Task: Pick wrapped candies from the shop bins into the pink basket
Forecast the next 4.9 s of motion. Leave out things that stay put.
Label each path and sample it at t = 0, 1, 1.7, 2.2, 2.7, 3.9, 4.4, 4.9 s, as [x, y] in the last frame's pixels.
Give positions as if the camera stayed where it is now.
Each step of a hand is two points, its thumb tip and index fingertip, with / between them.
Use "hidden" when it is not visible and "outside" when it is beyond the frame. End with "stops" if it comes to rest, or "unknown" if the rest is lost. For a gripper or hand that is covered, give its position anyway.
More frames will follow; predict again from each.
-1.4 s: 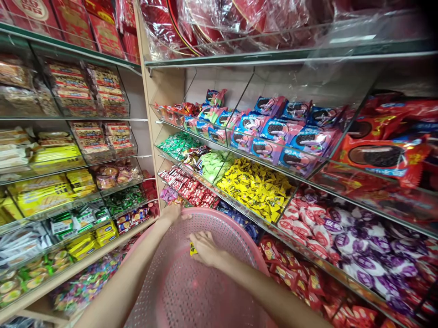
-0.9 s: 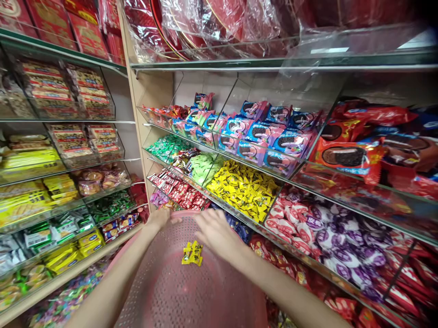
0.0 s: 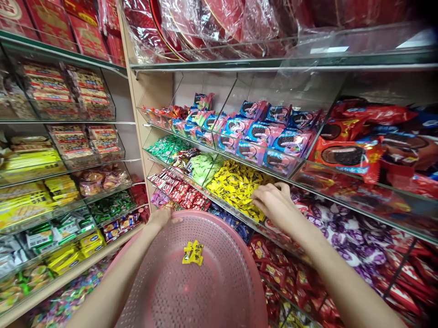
pink perforated plastic basket: [188, 280] [191, 284] [200, 298] [224, 315] [201, 303] hidden [200, 297] [203, 294]
yellow wrapped candy: [255, 202] [191, 249] hidden hidden hidden hidden hidden hidden
right hand: [254, 197]/[255, 204] [199, 224]/[199, 221] [213, 221]/[216, 225] [225, 230]/[226, 231] [230, 240]/[226, 232] [220, 260]/[218, 264] [221, 248]/[219, 250] [246, 196]/[243, 199]

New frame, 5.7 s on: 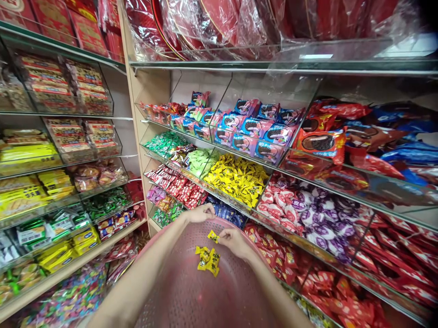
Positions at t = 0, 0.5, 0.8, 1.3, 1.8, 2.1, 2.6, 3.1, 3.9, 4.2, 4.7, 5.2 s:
pink perforated plastic basket: [201, 284] [201, 285] [201, 285] [200, 284] [201, 280] [200, 281] [201, 285] [200, 276] [200, 275] [200, 275] [200, 282] [198, 284]
yellow wrapped candy: [214, 237] [213, 234] [214, 234] [209, 246] hidden hidden hidden hidden hidden hidden hidden hidden
yellow wrapped candy: hidden hidden hidden hidden hidden hidden hidden hidden hidden [233, 185] [205, 238] [207, 249]
left hand: [216, 219]/[215, 219] [216, 232]/[213, 229] [216, 231]/[213, 229] [217, 228]/[216, 227] [215, 226]/[214, 227] [215, 226]/[214, 227] [213, 225]/[212, 227] [212, 223]/[211, 225] [214, 222]/[211, 225] [214, 222]/[210, 225] stops
right hand: [216, 240]/[218, 242] [217, 236]/[219, 239] [218, 236]/[220, 239] [213, 244]/[213, 248] [245, 188]/[245, 186] [250, 188]/[247, 188] [214, 241]/[212, 234] [207, 232]/[207, 228] [232, 189]/[232, 190] [233, 184]/[235, 188] [206, 236]/[212, 241] [209, 249]/[213, 256]

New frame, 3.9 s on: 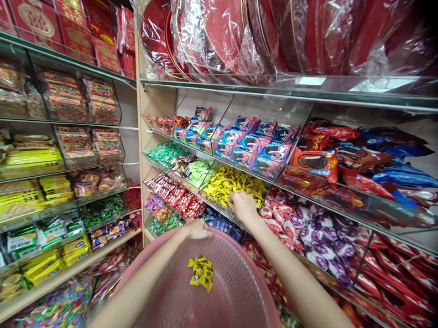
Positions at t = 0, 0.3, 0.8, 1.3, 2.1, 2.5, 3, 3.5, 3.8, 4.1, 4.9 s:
pink perforated plastic basket: [195, 293] [195, 293] [195, 302] [192, 304] [194, 295] [194, 297] [193, 304] [193, 307] [194, 305] [193, 302] [194, 299]
yellow wrapped candy: hidden [233, 198] [203, 252] [203, 265] hidden hidden hidden hidden hidden hidden hidden
yellow wrapped candy: hidden hidden hidden hidden hidden hidden [213, 232] [211, 256] [210, 258] [214, 277] [214, 277]
right hand: [231, 202]/[232, 202] [233, 197]/[234, 201] [203, 251]/[209, 256] [206, 265]/[210, 273] [243, 198]/[240, 200] [236, 211]/[234, 212] [225, 239]/[221, 239] [219, 257]/[217, 262] [218, 260]/[213, 260] [216, 247]/[212, 247] [232, 192]/[233, 194]

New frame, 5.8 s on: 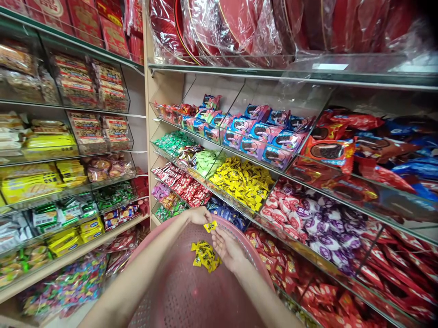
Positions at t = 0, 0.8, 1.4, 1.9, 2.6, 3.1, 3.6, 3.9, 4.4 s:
yellow wrapped candy: [210, 227] [217, 224] [217, 227] [215, 243] hidden hidden hidden hidden hidden
yellow wrapped candy: hidden hidden hidden hidden hidden hidden [229, 195] [226, 215] [223, 243]
left hand: [208, 228]/[211, 227] [214, 231]/[211, 227] [213, 234]/[210, 229] [217, 233]/[210, 228] stops
right hand: [216, 226]/[216, 226] [219, 231]/[221, 230] [219, 233]/[221, 232] [217, 245]/[219, 248] [235, 201]/[231, 200] [241, 196]/[237, 193] [233, 196]/[232, 187] [229, 216]/[223, 209] [218, 252]/[218, 242]

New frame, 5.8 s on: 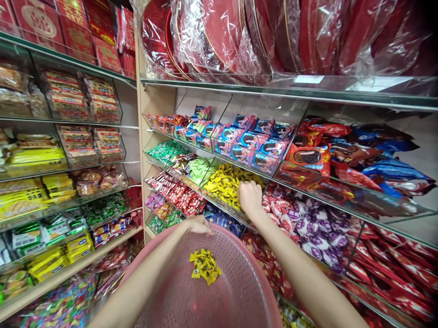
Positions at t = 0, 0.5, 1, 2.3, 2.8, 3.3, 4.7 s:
yellow wrapped candy: hidden [223, 201] [215, 254] hidden hidden hidden hidden
yellow wrapped candy: hidden hidden hidden [227, 185] [214, 209] [214, 257] hidden
right hand: [240, 188]/[240, 189] [229, 203]/[230, 206] [224, 251]/[220, 252] [229, 184]/[226, 185] [219, 208]/[220, 210] [217, 254]/[217, 256] [228, 190]/[226, 193]

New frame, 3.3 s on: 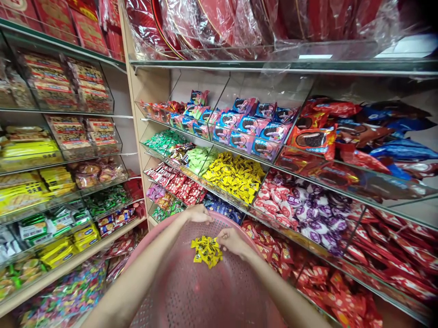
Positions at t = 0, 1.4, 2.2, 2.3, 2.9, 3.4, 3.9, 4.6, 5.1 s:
yellow wrapped candy: hidden [223, 182] [215, 235] [215, 236] [218, 241] [218, 241] hidden hidden hidden
yellow wrapped candy: hidden hidden hidden hidden hidden [230, 191] [215, 235] hidden hidden
right hand: [217, 239]/[217, 242] [226, 177]/[225, 181] [219, 233]/[216, 237] [218, 235]/[216, 238] [239, 190]/[239, 194] [234, 189]/[231, 193] [219, 230]/[217, 235] [221, 199]/[225, 201] [237, 193]/[237, 194]

